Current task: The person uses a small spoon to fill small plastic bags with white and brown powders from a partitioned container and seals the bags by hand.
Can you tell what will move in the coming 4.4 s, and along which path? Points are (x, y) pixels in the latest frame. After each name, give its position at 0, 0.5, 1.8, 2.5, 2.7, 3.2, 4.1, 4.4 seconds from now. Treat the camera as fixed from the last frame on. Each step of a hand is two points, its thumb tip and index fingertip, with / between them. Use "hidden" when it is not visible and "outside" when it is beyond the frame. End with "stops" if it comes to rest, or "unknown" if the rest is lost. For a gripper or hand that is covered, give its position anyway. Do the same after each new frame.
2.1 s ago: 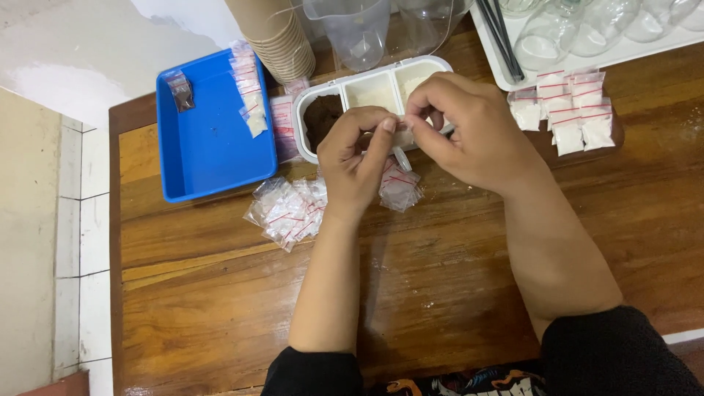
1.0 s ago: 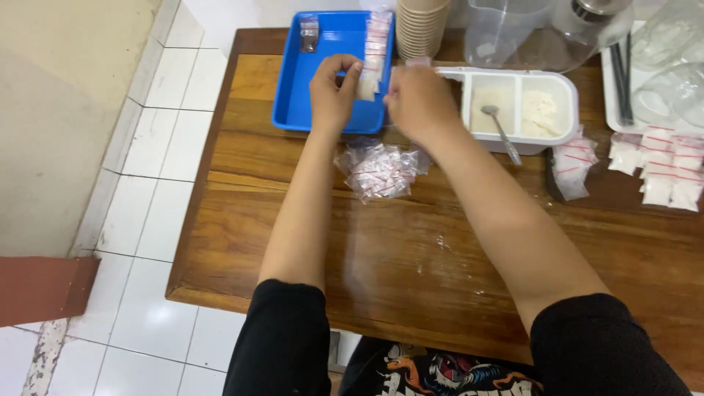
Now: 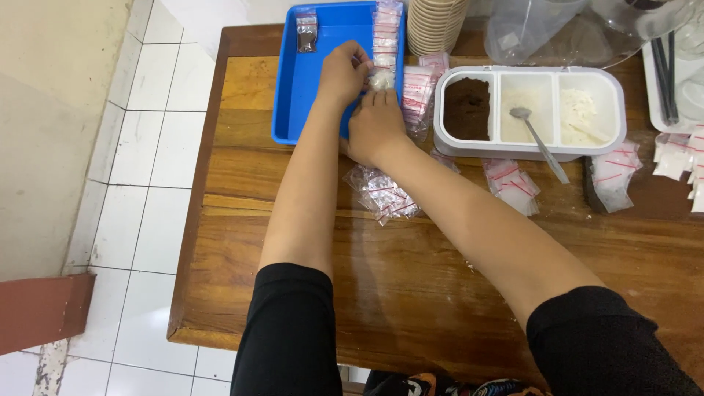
left hand: (368, 62)/(367, 66) (379, 65)/(372, 66) (369, 68)/(361, 59) (387, 127)/(376, 93) (491, 262)/(495, 246) (540, 298)/(525, 302) (399, 214)/(397, 199) (378, 202)/(377, 176)
right hand: (333, 136)/(361, 106) (353, 137)/(363, 107) (326, 154)/(370, 101) (435, 147)/(427, 112) (560, 186)/(579, 161) (555, 254)/(558, 263) (460, 220)/(463, 217) (394, 195)/(398, 189)

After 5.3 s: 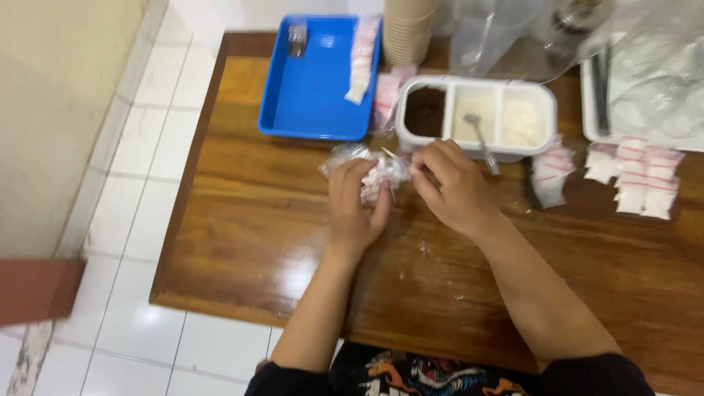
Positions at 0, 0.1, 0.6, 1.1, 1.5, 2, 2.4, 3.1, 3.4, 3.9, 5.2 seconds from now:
small clear zip bag for brown powder: (396, 158) (437, 145) (528, 160) (527, 158) (526, 167) (521, 171) (520, 166) (527, 181) (523, 185) (446, 148) (394, 106)
left hand: (387, 180)/(378, 162) (422, 174)/(420, 157) (552, 164)/(552, 148) (522, 159)/(523, 165) (527, 160)/(518, 164) (536, 180)/(535, 155) (539, 173)/(528, 143) (530, 178)/(546, 177) (529, 179)/(546, 175) (452, 139)/(459, 132) (390, 105)/(395, 89)
right hand: (414, 168)/(417, 170) (452, 161)/(455, 164) (538, 157)/(543, 173) (523, 170)/(522, 187) (539, 158)/(543, 180) (529, 167)/(537, 188) (518, 178)/(540, 167) (551, 170)/(535, 176) (556, 168)/(542, 178) (526, 166)/(539, 150) (497, 150)/(487, 138)

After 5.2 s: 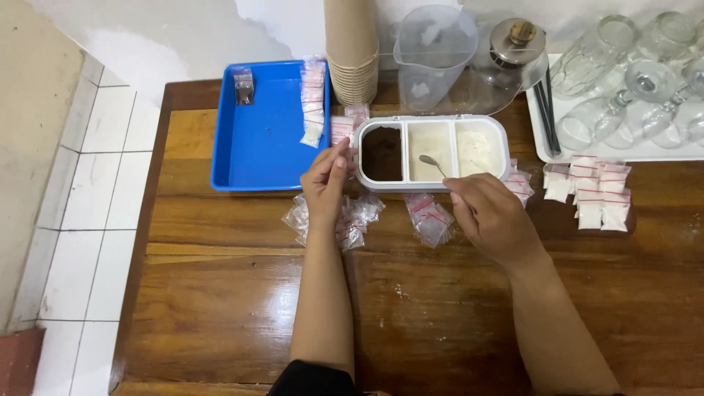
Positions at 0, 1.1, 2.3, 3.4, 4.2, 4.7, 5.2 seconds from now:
small metal spoon: (445, 176) (389, 148) (389, 148) (377, 156) (390, 181) (396, 173) (403, 162)
right hand: (455, 196)/(444, 184) (395, 151)/(389, 149) (397, 156)/(393, 153) (384, 168)/(380, 162) (398, 185)/(396, 185) (394, 171)/(388, 167) (409, 166)/(399, 162)

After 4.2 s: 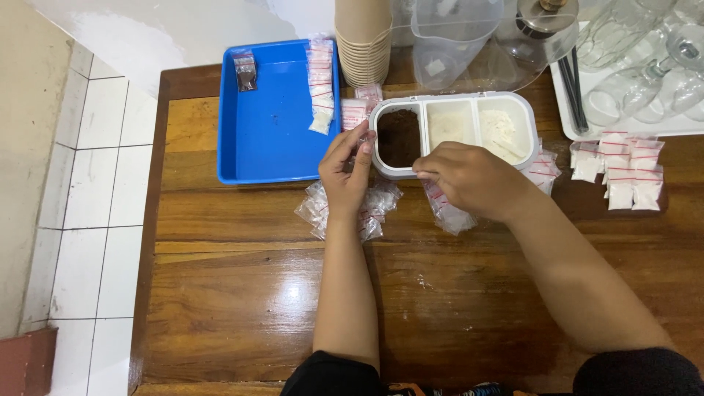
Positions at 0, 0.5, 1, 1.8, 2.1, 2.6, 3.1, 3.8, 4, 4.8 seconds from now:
small metal spoon: (418, 167) (428, 159) (435, 147) (413, 159) (426, 156) (431, 151) (441, 133) (461, 125) stops
right hand: (423, 172)/(419, 171) (422, 156)/(413, 152) (437, 150)/(425, 146) (415, 158)/(410, 157) (434, 161)/(426, 159) (443, 169)/(433, 166) (454, 132)/(444, 132) (483, 122)/(473, 122) (487, 120)/(476, 119) (488, 118)/(478, 118)

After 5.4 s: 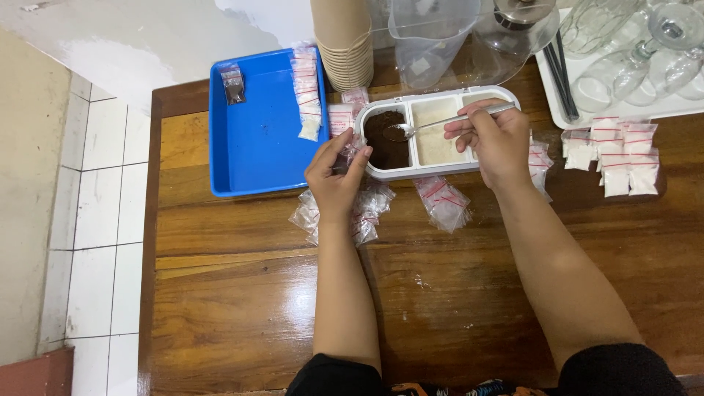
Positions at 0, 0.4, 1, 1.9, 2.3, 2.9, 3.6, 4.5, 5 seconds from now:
small clear zip bag for brown powder: (352, 148) (353, 149) (359, 149) (363, 151) (368, 150) (369, 152) (375, 151) (379, 145) (384, 141)
small metal spoon: (449, 120) (449, 120) (446, 110) (434, 109) (446, 109) (446, 104) (428, 114) (411, 117) (407, 124)
left hand: (372, 149)/(351, 131) (372, 148)/(352, 131) (379, 151)/(353, 130) (385, 152)/(360, 131) (388, 153)/(363, 130) (388, 156)/(367, 135) (394, 157)/(371, 135) (396, 152)/(372, 128) (401, 144)/(378, 123)
right hand: (473, 115)/(461, 116) (472, 114)/(461, 116) (472, 96)/(462, 100) (451, 94)/(442, 98) (469, 94)/(459, 98) (468, 89)/(458, 96) (442, 99)/(432, 108) (416, 115)/(408, 115) (406, 122)/(400, 124)

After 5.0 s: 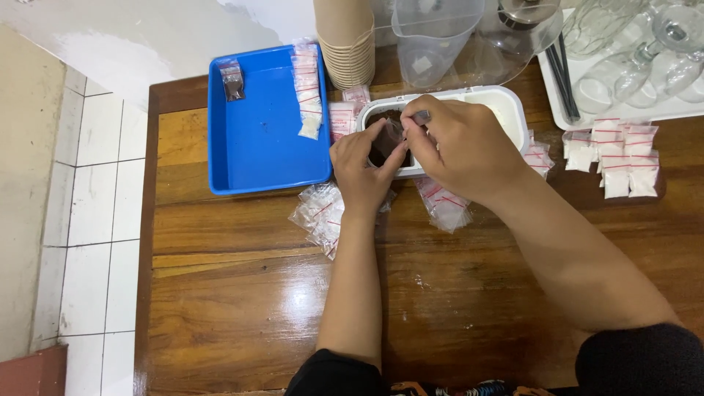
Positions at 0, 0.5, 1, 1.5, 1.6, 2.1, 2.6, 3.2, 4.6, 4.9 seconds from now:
small clear zip bag for brown powder: (387, 140) (383, 141) (386, 138) (352, 141) stops
small metal spoon: (414, 123) (405, 131) (419, 129) (413, 140) (415, 144) (404, 142) (397, 154) (413, 139) (427, 175) (423, 191)
left hand: (405, 143)/(382, 121) (404, 143)/(382, 121) (404, 144)/(382, 121) (373, 137)/(355, 122) (372, 139)/(353, 122) (378, 141)/(357, 124) (379, 142)/(356, 124) (379, 144)/(355, 125) stops
right hand: (413, 121)/(407, 123) (404, 128)/(401, 133) (416, 124)/(410, 125) (436, 142)/(416, 143) (429, 152)/(415, 156) (409, 140)/(400, 137) (408, 157)/(401, 159) (421, 141)/(409, 141) (459, 204)/(447, 194) (449, 221)/(440, 210)

